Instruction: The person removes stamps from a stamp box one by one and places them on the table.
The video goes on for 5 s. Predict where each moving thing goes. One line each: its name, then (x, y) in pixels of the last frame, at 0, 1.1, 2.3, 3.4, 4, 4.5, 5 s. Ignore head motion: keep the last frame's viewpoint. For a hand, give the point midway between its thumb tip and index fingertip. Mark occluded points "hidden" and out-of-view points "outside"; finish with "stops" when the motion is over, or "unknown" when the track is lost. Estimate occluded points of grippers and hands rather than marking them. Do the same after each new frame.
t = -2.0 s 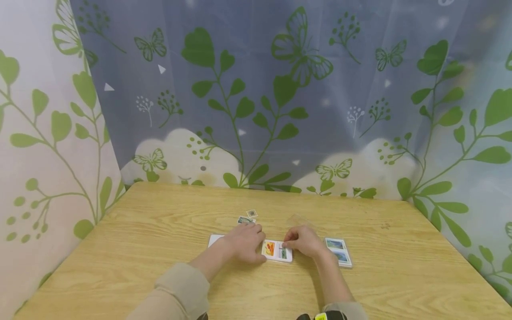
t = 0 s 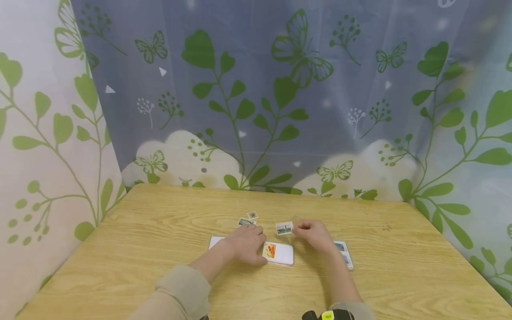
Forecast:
white stamp with green landscape: (284, 228) (271, 214) (272, 221) stops
right hand: (292, 227) (279, 214) (281, 222) (279, 217) (282, 218) (277, 226) (273, 236)

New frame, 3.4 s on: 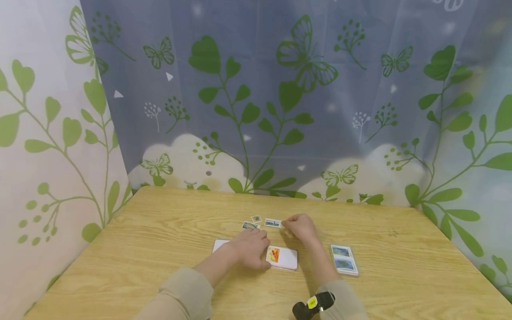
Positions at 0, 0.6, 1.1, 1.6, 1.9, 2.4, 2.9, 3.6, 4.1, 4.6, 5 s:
right hand: (283, 220) (286, 222) (281, 230) (277, 240) (276, 243) (276, 245) (277, 245) (277, 244) (277, 244) (279, 243) (283, 243)

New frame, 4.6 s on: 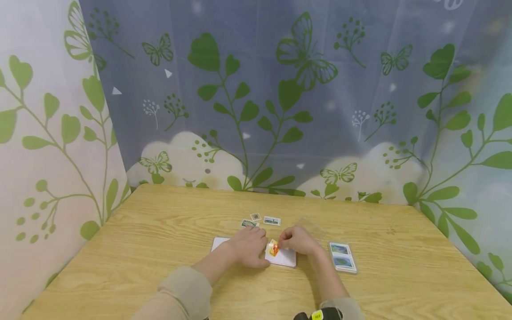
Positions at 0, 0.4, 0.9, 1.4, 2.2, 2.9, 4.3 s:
yellow and red stamp: (274, 248) (275, 248) (278, 235) (274, 229) (274, 231) (273, 232) (267, 233)
right hand: (278, 241) (282, 241) (285, 230) (282, 225) (282, 229) (282, 230) (302, 212)

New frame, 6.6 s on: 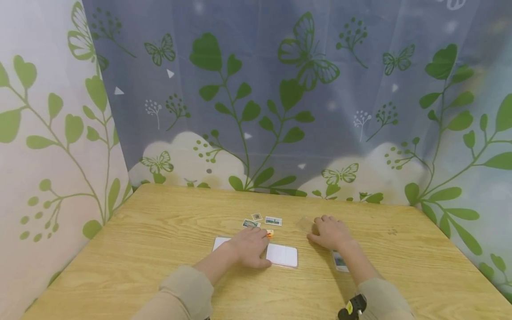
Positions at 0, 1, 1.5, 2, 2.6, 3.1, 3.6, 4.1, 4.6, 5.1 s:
clear plastic box lid: (311, 228) (307, 229) (297, 233) (289, 243) (284, 251) (282, 253) stops
right hand: (309, 225) (305, 226) (297, 231) (293, 239) (288, 246) (286, 246) stops

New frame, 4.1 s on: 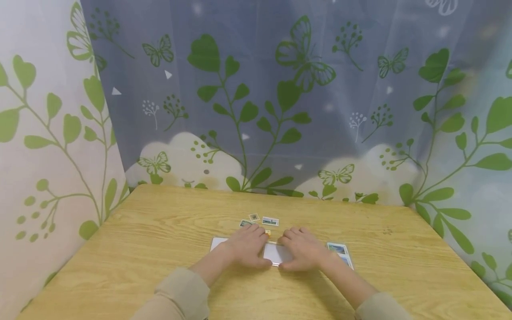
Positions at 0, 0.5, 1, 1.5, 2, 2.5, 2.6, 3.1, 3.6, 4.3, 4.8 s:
left hand: (268, 247) (270, 250) (269, 250) (268, 249) (269, 249) (268, 250) (268, 250) (267, 248) (268, 248) (267, 248) (283, 235)
right hand: (278, 249) (278, 250) (281, 249) (281, 250) (282, 250) (281, 251) (281, 252) (285, 251) (285, 252) (285, 251) (307, 235)

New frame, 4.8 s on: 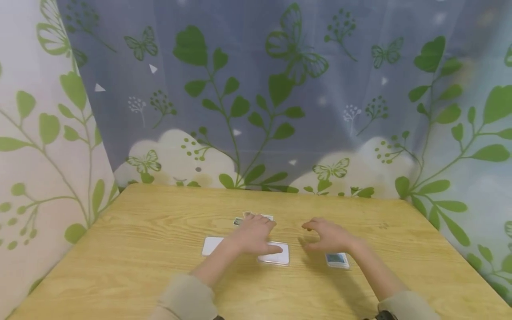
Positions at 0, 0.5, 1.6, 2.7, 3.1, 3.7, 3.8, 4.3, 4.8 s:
left hand: (278, 233) (299, 232) (326, 243) (329, 249) stops
right hand: (302, 233) (324, 229) (335, 235) (330, 248) stops

